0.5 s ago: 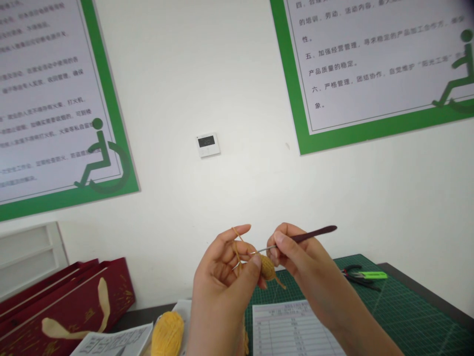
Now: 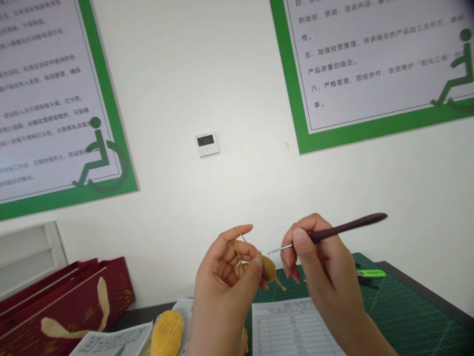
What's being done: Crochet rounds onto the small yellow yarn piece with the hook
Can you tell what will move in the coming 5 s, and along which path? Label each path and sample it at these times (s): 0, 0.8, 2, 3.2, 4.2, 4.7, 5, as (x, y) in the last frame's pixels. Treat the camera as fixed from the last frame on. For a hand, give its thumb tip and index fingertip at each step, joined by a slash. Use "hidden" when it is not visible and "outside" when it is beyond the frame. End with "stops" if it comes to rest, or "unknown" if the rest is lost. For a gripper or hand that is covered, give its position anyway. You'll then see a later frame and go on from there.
maroon-handled crochet hook: (327, 233) (320, 230) (290, 235) (298, 228) (300, 226) (305, 226) (313, 226)
small round yellow crochet piece: (267, 269) (274, 268) (276, 267) (308, 257) (301, 254) (285, 260) (288, 264)
left hand: (267, 250)/(253, 229) (273, 250)/(237, 215) (270, 244)/(219, 209) unknown
right hand: (295, 231)/(291, 249) (298, 223)/(297, 247) (279, 225)/(285, 253) (308, 222)/(297, 230) (300, 215)/(290, 233) (297, 223)/(288, 236) (300, 225)/(292, 234)

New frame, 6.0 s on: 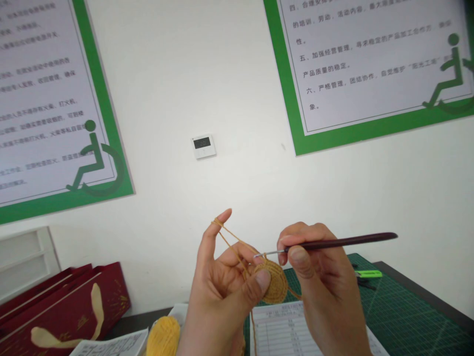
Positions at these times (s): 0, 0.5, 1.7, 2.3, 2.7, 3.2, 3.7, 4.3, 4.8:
maroon-handled crochet hook: (326, 244) (357, 267) (317, 251) (293, 239) (278, 233) (276, 233) (279, 236) (279, 240) (283, 243)
small round yellow crochet piece: (272, 283) (264, 281) (263, 284) (263, 279) (254, 270) (254, 269) (255, 270) (256, 272) (257, 275)
left hand: (272, 265)/(226, 212) (263, 264)/(225, 212) (263, 265)/(226, 213) (256, 251)/(208, 209) (247, 245)/(192, 214) (247, 243)/(192, 214) (247, 244)/(195, 214) (249, 245)/(201, 215) (251, 248)/(203, 216)
right hand: (293, 246)/(287, 248) (294, 252)/(295, 262) (283, 250)/(282, 262) (265, 240)/(269, 255) (253, 261)/(258, 258) (252, 264)/(259, 261) (254, 256)/(258, 259) (255, 256)/(259, 259) (254, 257)/(262, 266)

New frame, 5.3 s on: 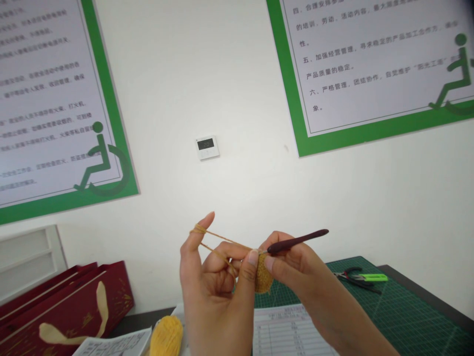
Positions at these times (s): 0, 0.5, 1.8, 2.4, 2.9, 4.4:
maroon-handled crochet hook: (287, 244) (286, 244) (286, 247) (282, 246) (284, 236) (294, 298)
small round yellow crochet piece: (262, 273) (262, 275) (269, 270) (268, 264) (266, 268) (262, 263)
left hand: (255, 246)/(213, 215) (255, 246)/(213, 215) (269, 257)/(236, 225) (268, 262)/(235, 223) (265, 258)/(220, 217) (265, 254)/(223, 222)
right hand: (259, 253)/(269, 265) (260, 250)/(265, 260) (263, 255)/(268, 252) (265, 251)/(268, 250) (272, 235)/(271, 241) (277, 269)/(268, 279)

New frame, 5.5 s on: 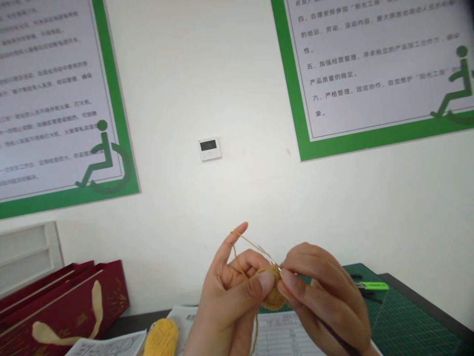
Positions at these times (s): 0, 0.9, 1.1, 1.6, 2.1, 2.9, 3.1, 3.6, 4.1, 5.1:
maroon-handled crochet hook: (310, 307) (323, 245) (325, 239) (350, 246) (363, 311) (330, 287) (306, 307) (303, 241) (310, 307) (328, 239)
small round yellow crochet piece: (272, 289) (278, 284) (279, 284) (276, 282) (275, 280) (274, 286) (271, 277) (273, 290) (272, 290) (278, 287)
left hand: (277, 272)/(244, 226) (279, 262)/(235, 217) (279, 261)/(237, 219) (278, 261)/(239, 221) (276, 257)/(238, 222) (279, 269)/(237, 221) (276, 261)/(221, 217) (280, 269)/(226, 214) (282, 273)/(239, 220) (285, 265)/(249, 221)
right hand: (283, 281)/(277, 287) (308, 249)/(298, 252) (314, 240)/(304, 246) (320, 249)/(312, 255) (305, 282)/(294, 287) (290, 276)/(289, 280) (289, 275)/(284, 280) (296, 230)/(296, 260) (287, 283)/(282, 293) (320, 241)/(305, 248)

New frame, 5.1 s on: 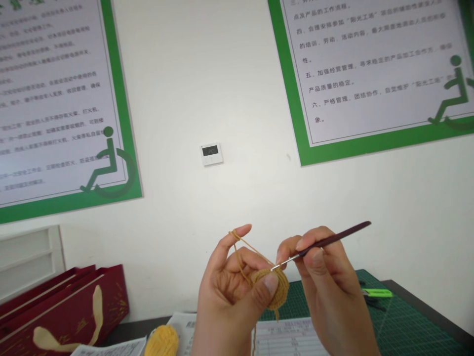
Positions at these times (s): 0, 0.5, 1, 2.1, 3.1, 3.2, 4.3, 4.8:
maroon-handled crochet hook: (321, 244) (346, 255) (352, 311) (307, 254) (338, 289) (343, 266) (349, 252) (340, 335)
small round yellow crochet piece: (274, 289) (271, 284) (273, 291) (272, 285) (272, 301) (268, 298) (273, 286) (274, 285)
left hand: (281, 268)/(248, 227) (275, 263)/(246, 228) (282, 274)/(247, 229) (277, 266)/(244, 226) (277, 285)/(263, 229) (276, 284)/(260, 227) (280, 268)/(250, 228) (281, 269)/(250, 229)
right hand: (313, 246)/(299, 252) (314, 255)/(304, 259) (303, 291)/(295, 287) (285, 248)/(288, 261) (302, 282)/(296, 278) (321, 268)/(312, 269) (316, 257)/(306, 261) (299, 293)/(289, 297)

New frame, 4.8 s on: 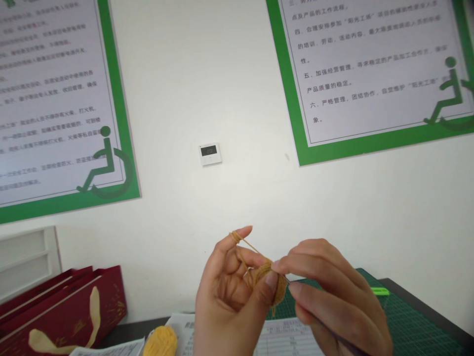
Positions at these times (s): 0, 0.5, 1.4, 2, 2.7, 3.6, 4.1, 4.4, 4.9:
maroon-handled crochet hook: (337, 334) (303, 303) (319, 261) (299, 293) (301, 251) (350, 252) (341, 316) (338, 321) (322, 312)
small round yellow crochet piece: (273, 285) (270, 288) (269, 286) (270, 290) (266, 296) (271, 286) (269, 283) (273, 288) (269, 285)
left hand: (279, 269)/(249, 229) (278, 270)/(249, 228) (274, 266)/(250, 230) (277, 273)/(250, 226) (273, 280)/(259, 236) (279, 268)/(256, 236) (277, 268)/(257, 238) (277, 269)/(254, 235) (280, 269)/(252, 235)
right hand: (297, 293)/(288, 297) (287, 285)/(281, 302) (292, 258)/(294, 266) (285, 284)/(274, 293) (302, 241)/(294, 265) (317, 256)/(308, 260) (297, 296)/(287, 302) (306, 302)/(291, 300) (297, 289)/(288, 294)

